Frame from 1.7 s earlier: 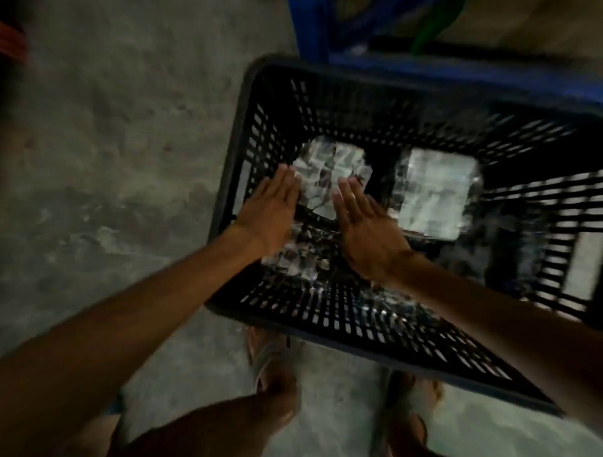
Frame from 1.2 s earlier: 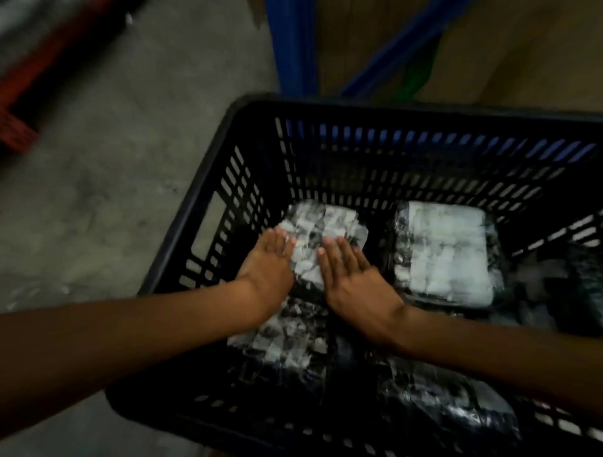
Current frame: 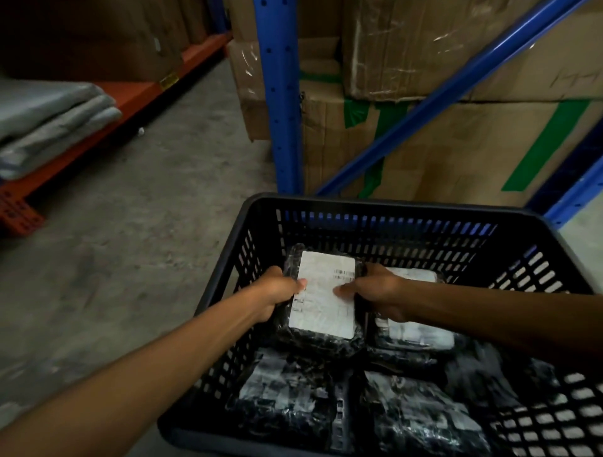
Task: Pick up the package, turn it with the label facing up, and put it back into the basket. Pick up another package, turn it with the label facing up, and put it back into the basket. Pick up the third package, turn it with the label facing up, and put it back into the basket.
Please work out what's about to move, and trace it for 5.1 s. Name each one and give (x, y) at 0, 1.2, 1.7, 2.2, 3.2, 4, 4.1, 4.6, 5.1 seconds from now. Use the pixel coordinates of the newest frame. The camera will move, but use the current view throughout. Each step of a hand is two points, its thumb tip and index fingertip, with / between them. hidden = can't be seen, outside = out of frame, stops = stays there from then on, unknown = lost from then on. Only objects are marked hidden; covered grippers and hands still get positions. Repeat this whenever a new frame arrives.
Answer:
small black wrapped package with white label: (322, 298) (314, 316) (314, 316) hidden hidden hidden hidden hidden hidden
black wrapped package with barcode label: (285, 392) (294, 398) (292, 393) (324, 322) (376, 314) (376, 314) (376, 314) hidden hidden
large black wrapped package with white label: (415, 316) (415, 316) (415, 316) (415, 316) (409, 309) (431, 267) (406, 281) (317, 295) (311, 290)
left hand: (306, 280)/(286, 275) (267, 427)/(276, 388) (282, 345)/(270, 361) (304, 285)/(293, 275) (397, 328)/(394, 267) (414, 190)/(402, 214) (378, 208)/(364, 240) (293, 257)/(290, 265) (379, 290)/(389, 255)
right hand: (336, 298)/(337, 287) (325, 408)/(288, 373) (342, 393)/(324, 339) (363, 279)/(358, 287) (427, 343)/(423, 273) (501, 204)/(463, 217) (454, 239)/(433, 239) (334, 272)/(335, 269) (440, 334)/(419, 296)

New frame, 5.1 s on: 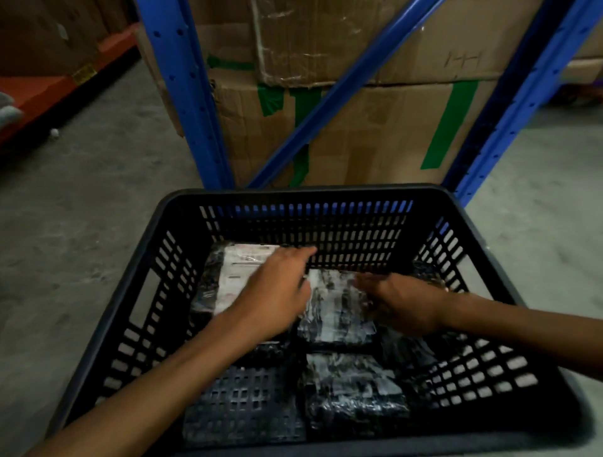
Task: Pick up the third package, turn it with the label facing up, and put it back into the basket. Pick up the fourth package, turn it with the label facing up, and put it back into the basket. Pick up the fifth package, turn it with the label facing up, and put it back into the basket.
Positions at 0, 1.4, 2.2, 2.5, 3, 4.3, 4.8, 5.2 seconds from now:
black wrapped package with wide white label: (336, 309) (369, 290) (340, 304) (344, 316) (349, 324) (349, 324) hidden hidden
black wrapped package with smudged label: (353, 391) (353, 391) (353, 391) (353, 391) (354, 389) (347, 282) (336, 295) (338, 290)
left hand: (306, 276)/(314, 240) (349, 257)/(333, 261) (313, 291)/(295, 266) (326, 295)/(309, 273) (343, 423)/(340, 358) (339, 277)/(306, 248) (329, 308)/(319, 265) (325, 301)/(332, 256)
right hand: (370, 310)/(351, 276) (389, 241)/(381, 257) (353, 295)/(358, 269) (362, 309)/(361, 282) (386, 422)/(369, 383) (356, 292)/(362, 268) (349, 310)/(366, 267) (374, 308)/(374, 292)

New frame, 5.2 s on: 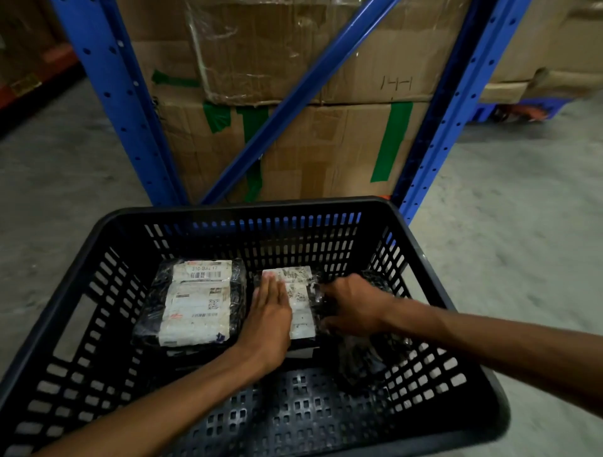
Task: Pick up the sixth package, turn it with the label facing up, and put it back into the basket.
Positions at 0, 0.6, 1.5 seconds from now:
black wrapped package with QR code label: (367, 339) (368, 330) (293, 291)
left hand: (277, 316)/(283, 270) (370, 379)/(353, 367) (259, 273)/(263, 276)
right hand: (323, 319)/(324, 303) (371, 328)/(365, 324) (314, 273)/(311, 267)

